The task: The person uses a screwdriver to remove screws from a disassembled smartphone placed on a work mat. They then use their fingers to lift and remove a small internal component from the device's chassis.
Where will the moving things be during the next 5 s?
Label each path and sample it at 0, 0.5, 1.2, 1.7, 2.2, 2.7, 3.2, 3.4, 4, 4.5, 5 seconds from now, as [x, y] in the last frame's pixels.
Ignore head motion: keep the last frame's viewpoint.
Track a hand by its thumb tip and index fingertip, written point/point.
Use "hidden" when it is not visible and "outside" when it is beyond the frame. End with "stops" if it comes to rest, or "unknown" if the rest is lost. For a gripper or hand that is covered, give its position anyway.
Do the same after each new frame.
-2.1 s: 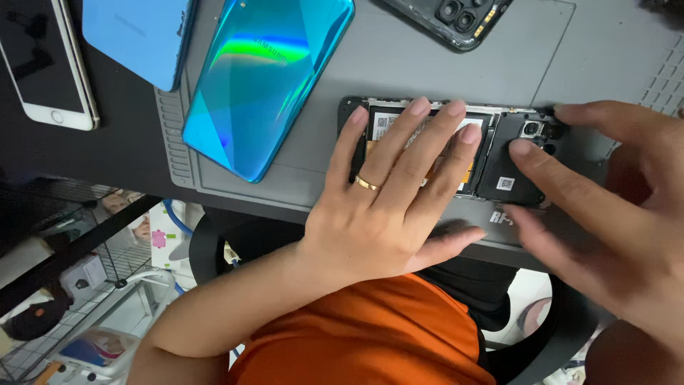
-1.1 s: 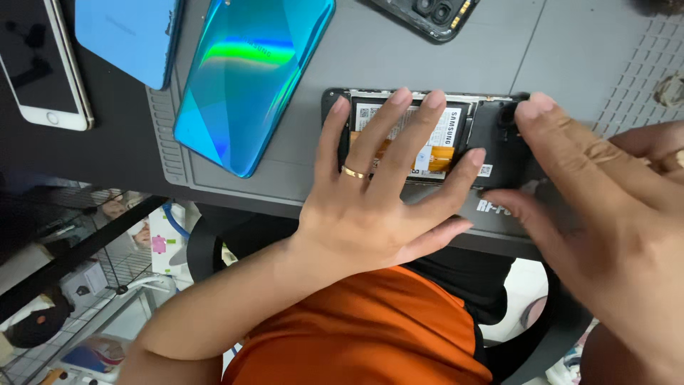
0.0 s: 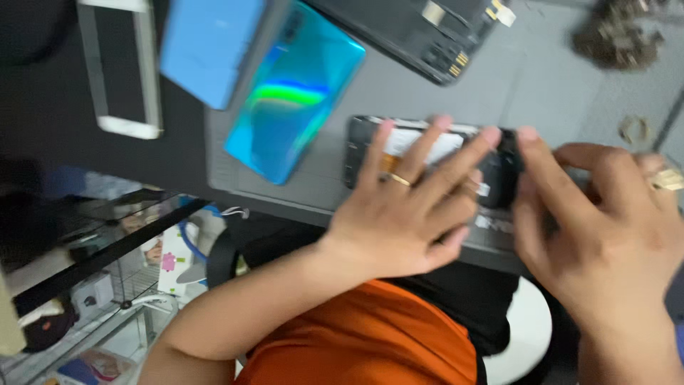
black plastic motherboard cover: [500, 171] [493, 166] [491, 168] [491, 168] [494, 169] [493, 170] [491, 170] [487, 171] [483, 183] [487, 183] [484, 189]
left hand: [463, 218]/[458, 196] [463, 208]/[464, 178] [461, 201]/[463, 172] [463, 212]/[470, 152] [451, 198]/[465, 135] [452, 207]/[467, 136] [458, 216]/[465, 132] [461, 206]/[463, 132] [445, 207]/[467, 140] [446, 206]/[466, 141] [473, 216]/[473, 146]
right hand: [536, 170]/[518, 141] [484, 203]/[524, 132] [503, 212]/[537, 153] [481, 218]/[519, 173] [485, 189]/[489, 198] [504, 188]/[499, 222] [473, 203]/[494, 245] [458, 222]/[483, 232] [501, 201]/[509, 205] [489, 220]/[520, 191] [542, 259]/[531, 179]

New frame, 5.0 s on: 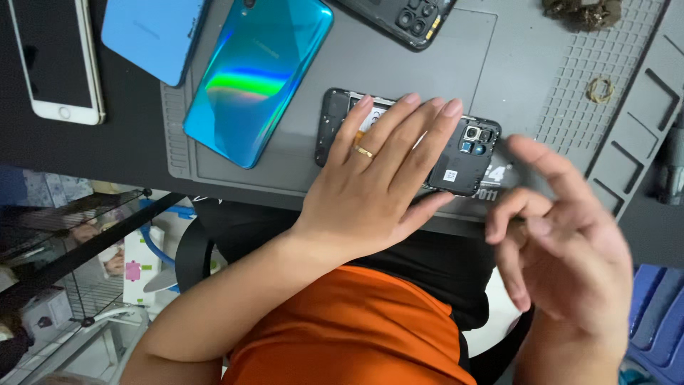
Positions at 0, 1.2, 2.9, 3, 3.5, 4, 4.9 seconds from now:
black plastic motherboard cover: [466, 158] [464, 173] [575, 166] stops
precision screwdriver: [673, 163] [673, 163] hidden [629, 211] [554, 193] [540, 183] [532, 171]
disassembled smartphone with exposed battery: [407, 142] [409, 146] [403, 148] [402, 148] [406, 142] [392, 138] [395, 144]
left hand: [456, 188]/[454, 113] [463, 199]/[460, 126] [466, 206]/[449, 126] [466, 205]/[449, 126] [461, 189]/[454, 170] [424, 189]/[402, 212] [430, 176]/[433, 178]
right hand: [529, 222]/[512, 143] [536, 259]/[476, 194] unknown

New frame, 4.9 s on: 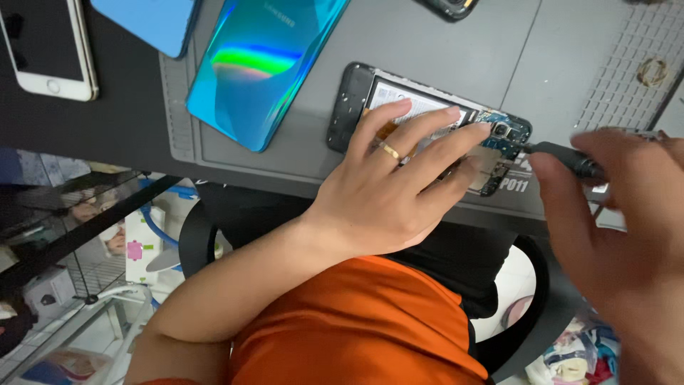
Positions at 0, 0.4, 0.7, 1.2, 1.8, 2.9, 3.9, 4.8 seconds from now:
black plastic motherboard cover: [622, 159] [622, 159] [622, 159] [622, 159] [622, 159] [622, 159] [386, 311] hidden
precision screwdriver: [577, 163] [524, 149] [535, 145] [555, 139] [668, 189] outside stops
disassembled smartphone with exposed battery: [427, 128] [423, 131] [424, 129] [427, 130] [427, 128] [438, 132] [436, 140] [430, 144]
left hand: [467, 166]/[467, 168] [457, 162]/[464, 168] [459, 167]/[469, 169] [469, 170]/[470, 171] [468, 168]/[473, 170] [451, 180]/[482, 178] [451, 203]/[491, 182] [447, 202]/[487, 188]
right hand: [536, 158]/[580, 152] [532, 158]/[533, 116] [560, 164]/[527, 144] [552, 175]/[537, 156] [641, 205]/[656, 187] [616, 202]/outside [399, 334]/[380, 270] [384, 235]/[404, 228]

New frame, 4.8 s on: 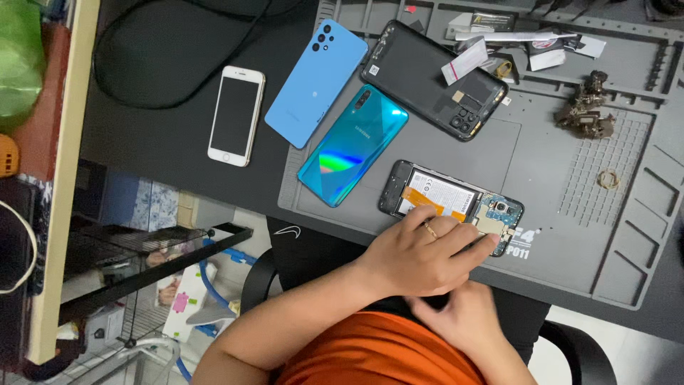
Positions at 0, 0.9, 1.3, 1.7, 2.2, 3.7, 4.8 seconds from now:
black plastic motherboard cover: hidden hidden [587, 298] [589, 264] [533, 239] [519, 246] [538, 242]
left hand: [461, 246]/[489, 239] [437, 228]/[467, 223] [443, 222]/[469, 214] [448, 228]/[472, 210] [456, 235]/[469, 217] [459, 237]/[472, 204] [459, 235]/[476, 206]
right hand: [416, 296]/[434, 294] [617, 341]/[597, 347] [549, 316]/[632, 273] [550, 288]/[666, 282] [515, 266]/[599, 236] [499, 272]/[576, 226] [515, 269]/[636, 246]

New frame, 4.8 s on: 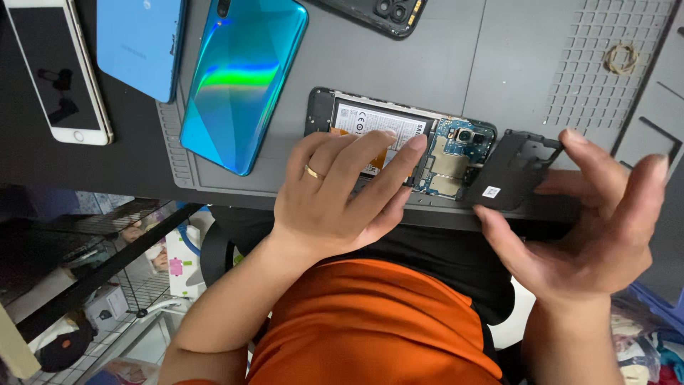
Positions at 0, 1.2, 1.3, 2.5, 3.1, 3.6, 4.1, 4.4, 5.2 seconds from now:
black plastic motherboard cover: [512, 171] [505, 174] [506, 174] [456, 168] [459, 161] [458, 158] [459, 166] [455, 163] [451, 162]
disassembled smartphone with exposed battery: [399, 144] [402, 146] [404, 146] [396, 144] [400, 146] [391, 149] [383, 155] [378, 155] [396, 154]
left hand: [402, 188]/[419, 145] [391, 198]/[425, 189] [404, 195]/[435, 177] [408, 189]/[422, 149] [391, 181]/[429, 155] [390, 189]/[423, 161] [377, 193]/[413, 167] [373, 192]/[401, 169] [385, 185]/[422, 155]
right hand: [487, 204]/[653, 164] [479, 205]/[635, 174] [480, 207]/[633, 172] [445, 199]/[554, 141] [444, 189]/[529, 132] [445, 200]/[526, 140] [438, 201]/[508, 144] [440, 194]/[499, 141] [431, 195]/[501, 147]

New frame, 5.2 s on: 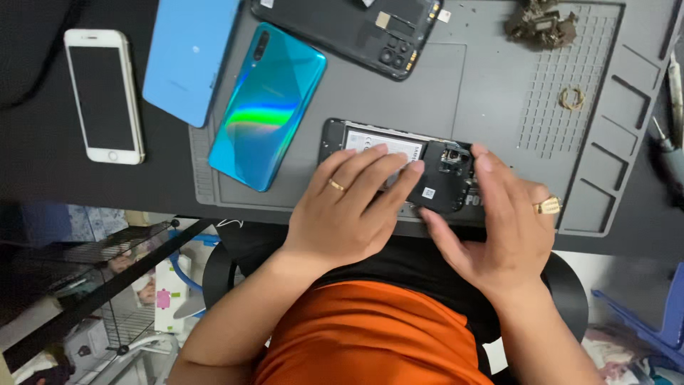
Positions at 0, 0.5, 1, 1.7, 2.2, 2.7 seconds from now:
black plastic motherboard cover: [442, 176] [442, 175] [488, 200] [536, 197] [591, 221] [516, 194]
left hand: [389, 193]/[419, 168] [403, 194]/[418, 165] [407, 197]/[415, 166] [405, 197]/[416, 169] [412, 194]/[428, 171] [417, 203]/[434, 168]
right hand: [426, 206]/[482, 162] [426, 204]/[481, 157] [469, 234]/[544, 191] [505, 235]/[623, 217] [573, 262]/[608, 248] [488, 228]/[639, 212]

